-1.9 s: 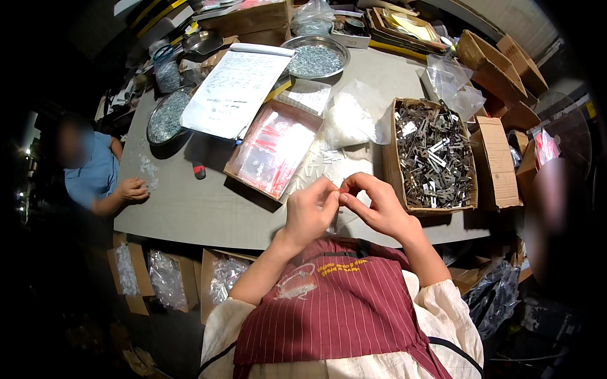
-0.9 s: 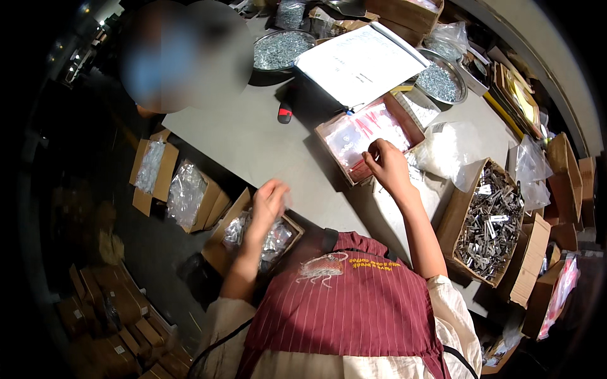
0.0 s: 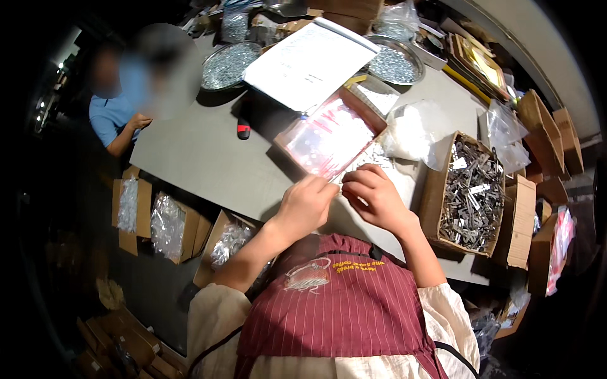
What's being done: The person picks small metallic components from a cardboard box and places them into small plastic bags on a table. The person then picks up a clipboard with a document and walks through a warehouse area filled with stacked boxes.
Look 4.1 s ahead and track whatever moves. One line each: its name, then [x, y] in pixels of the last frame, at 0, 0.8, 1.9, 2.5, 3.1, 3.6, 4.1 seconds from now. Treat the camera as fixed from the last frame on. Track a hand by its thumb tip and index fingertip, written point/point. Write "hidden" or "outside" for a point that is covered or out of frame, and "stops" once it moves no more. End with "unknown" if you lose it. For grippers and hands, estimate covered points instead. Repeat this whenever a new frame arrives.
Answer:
small clear zip bag: [340, 187] [352, 201] [359, 209] [354, 204] [350, 203] [350, 208] [372, 208]
slotted metal brackets: hidden hidden hidden hidden [484, 205] [467, 214] [462, 222]
left hand: [330, 195]/[332, 189] [357, 209]/[348, 199] [362, 209]/[373, 189] [360, 209]/[359, 200] [358, 207]/[358, 196] [358, 213]/[358, 204] [381, 213]/[378, 202]
right hand: [354, 194]/[351, 185] [390, 177]/[395, 174] [381, 242]/[367, 217] [475, 213]/[483, 218] [485, 212]/[486, 205] [468, 227]/[464, 219] [454, 212]/[452, 207]

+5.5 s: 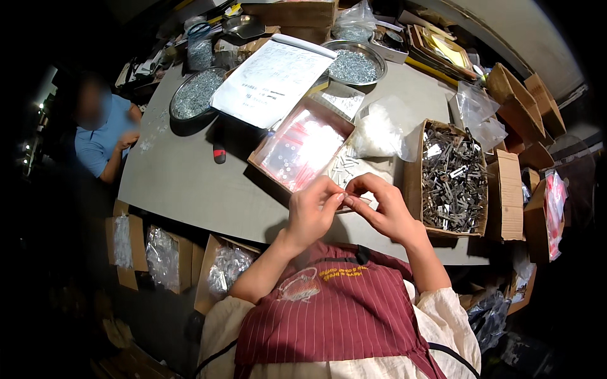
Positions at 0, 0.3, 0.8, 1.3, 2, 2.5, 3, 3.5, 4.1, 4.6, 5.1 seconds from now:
small clear zip bag: [343, 203] [323, 210] [231, 257] hidden hidden hidden hidden hidden hidden hidden hidden
small clear zip bag: hidden hidden hidden [303, 161] [324, 195] [329, 220] [328, 227] [350, 213] [348, 225] [340, 222] [337, 219]
slotted metal brackets: [344, 210] [331, 215] hidden hidden hidden hidden hidden hidden hidden hidden hidden
left hand: [340, 193]/[337, 192] [315, 194]/[315, 193] [214, 234]/[222, 236] [240, 215]/[244, 210] [309, 200]/[318, 191] [332, 222]/[324, 221] [337, 230]/[326, 226] [346, 222]/[349, 202] [348, 224]/[351, 214] [346, 221]/[343, 217] [345, 219]/[341, 214]
right hand: [349, 199]/[355, 191] [329, 196]/[332, 195] [306, 162]/[316, 151] [311, 161]/[312, 157] [332, 187]/[330, 200] [347, 187]/[357, 180] [365, 189]/[366, 184] [370, 220]/[363, 206] [376, 244]/[363, 228] [461, 215]/[463, 213] [475, 203]/[478, 198]

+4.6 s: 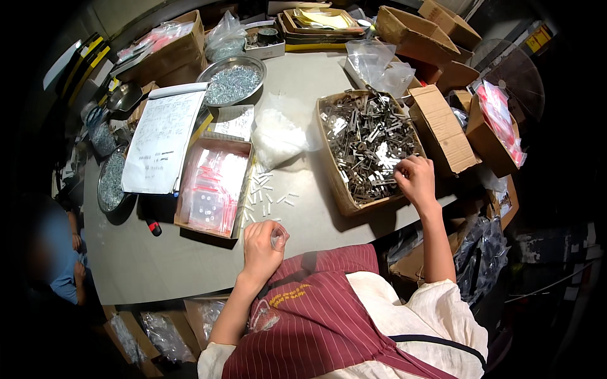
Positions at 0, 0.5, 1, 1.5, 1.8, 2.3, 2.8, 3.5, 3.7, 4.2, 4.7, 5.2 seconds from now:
small clear zip bag: [278, 240] [275, 238] [276, 242] [277, 243] [279, 242] [291, 218] [274, 229] [254, 229] [255, 230] [263, 237] [257, 228] [253, 239]
slotted metal brackets: hidden hidden [404, 171] [385, 168] [379, 174] [338, 190] [283, 200] [271, 205] [266, 213] [265, 236] [274, 228] [259, 246]
left hand: [284, 236]/[278, 234] [283, 234]/[276, 232] [285, 238]/[278, 235] [285, 238]/[278, 237] [285, 239]/[280, 236] [305, 221]/[296, 209] [276, 218]/[267, 207] [264, 221]/[252, 211] [267, 222]/[253, 218] [283, 235]/[279, 224] [244, 215]/[247, 210] [241, 230]/[241, 230]
right hand: [398, 172]/[400, 170] [407, 155]/[408, 148] [390, 166]/[395, 167] [383, 170]/[387, 168] [379, 178]/[383, 175] [357, 185]/[359, 188] [295, 194]/[294, 196] [286, 195]/[289, 199] [282, 205]/[286, 203] [280, 232]/[271, 222] [273, 209]/[270, 201] [255, 233]/[256, 227]

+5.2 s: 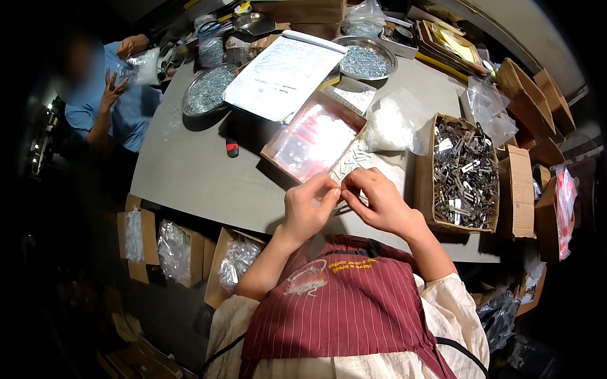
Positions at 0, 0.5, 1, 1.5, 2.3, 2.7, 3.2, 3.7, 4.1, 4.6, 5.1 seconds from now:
small clear zip bag: [340, 201] [237, 227] hidden hidden hidden hidden hidden hidden hidden hidden hidden
small clear zip bag: hidden hidden [306, 144] [324, 209] [349, 206] [347, 205] [344, 206] [341, 211] [330, 212] [332, 208] [343, 202]
left hand: [333, 188]/[332, 188] [225, 212]/[233, 217] [253, 214]/[246, 204] [320, 206]/[317, 203] [347, 212]/[343, 199] [347, 212]/[345, 196] [339, 212]/[344, 193] [354, 214]/[346, 203] [345, 212]/[338, 203] [343, 208]/[337, 200] [354, 207]/[345, 200]
right hand: [346, 196]/[349, 192] [312, 155]/[317, 149] [323, 149]/[313, 142] [383, 180]/[388, 174] [353, 210]/[351, 200] [362, 211]/[350, 200] [365, 238]/[343, 218] [455, 174]/[464, 177] [472, 171]/[476, 174] [456, 162]/[461, 166] [461, 163]/[467, 164]

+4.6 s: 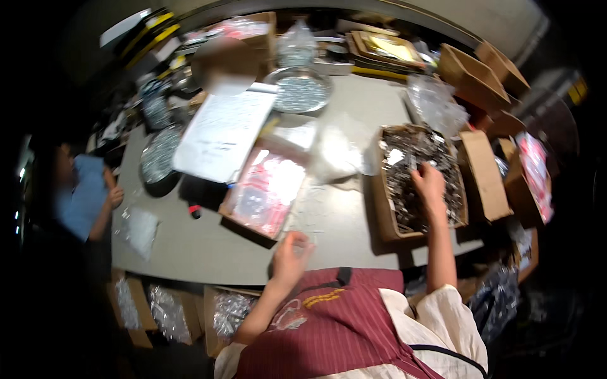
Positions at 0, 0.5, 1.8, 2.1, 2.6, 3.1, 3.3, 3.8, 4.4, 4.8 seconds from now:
small clear zip bag: [301, 248] [310, 239] [314, 250] [315, 251] [312, 253] [314, 249] [317, 248] [323, 239] stops
slotted metal brackets: hidden hidden hidden hidden [437, 181] [427, 192] [428, 191] [339, 227] [338, 231] [323, 230]
left hand: [311, 246]/[303, 240] [321, 242]/[311, 237] [324, 250]/[318, 243] [324, 250]/[318, 244] [321, 250]/[316, 245] [324, 249]/[318, 244] [328, 249]/[322, 243] [332, 233]/[329, 230] [329, 237]/[325, 233] [331, 238]/[325, 227]
right hand: [413, 170]/[420, 172] [420, 168]/[427, 167] [414, 185]/[419, 187] [409, 185]/[414, 184] [436, 179]/[435, 183] [428, 190]/[428, 194] [426, 188]/[428, 193] [346, 230]/[343, 229] [337, 232]/[341, 231] [324, 234]/[329, 225]

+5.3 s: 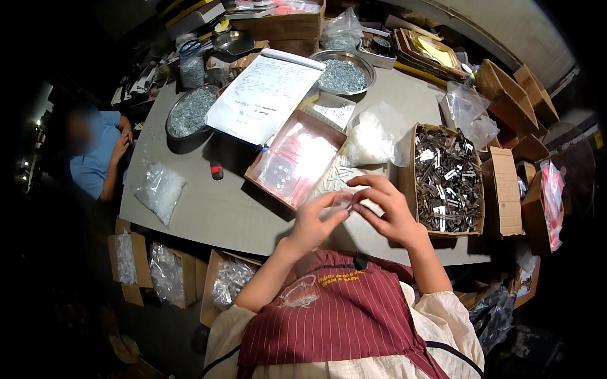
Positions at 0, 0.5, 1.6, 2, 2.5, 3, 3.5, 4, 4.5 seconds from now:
small clear zip bag: hidden hidden [289, 170] [287, 177] [285, 208] [290, 217] [319, 224] [330, 215] [325, 220]
left hand: [344, 212]/[346, 197] [332, 199]/[329, 199] [242, 261]/[246, 267] [252, 228]/[254, 224] [280, 206]/[282, 199] [291, 221]/[289, 218] [322, 227]/[313, 222] [331, 223]/[328, 207] [321, 224]/[317, 213]
right hand: [355, 209]/[356, 201] [342, 202]/[344, 194] [300, 170]/[301, 165] [302, 175]/[303, 171] [354, 190]/[351, 178] [353, 195]/[357, 191] [346, 197]/[350, 193] [346, 217]/[339, 206] [344, 219]/[337, 209]

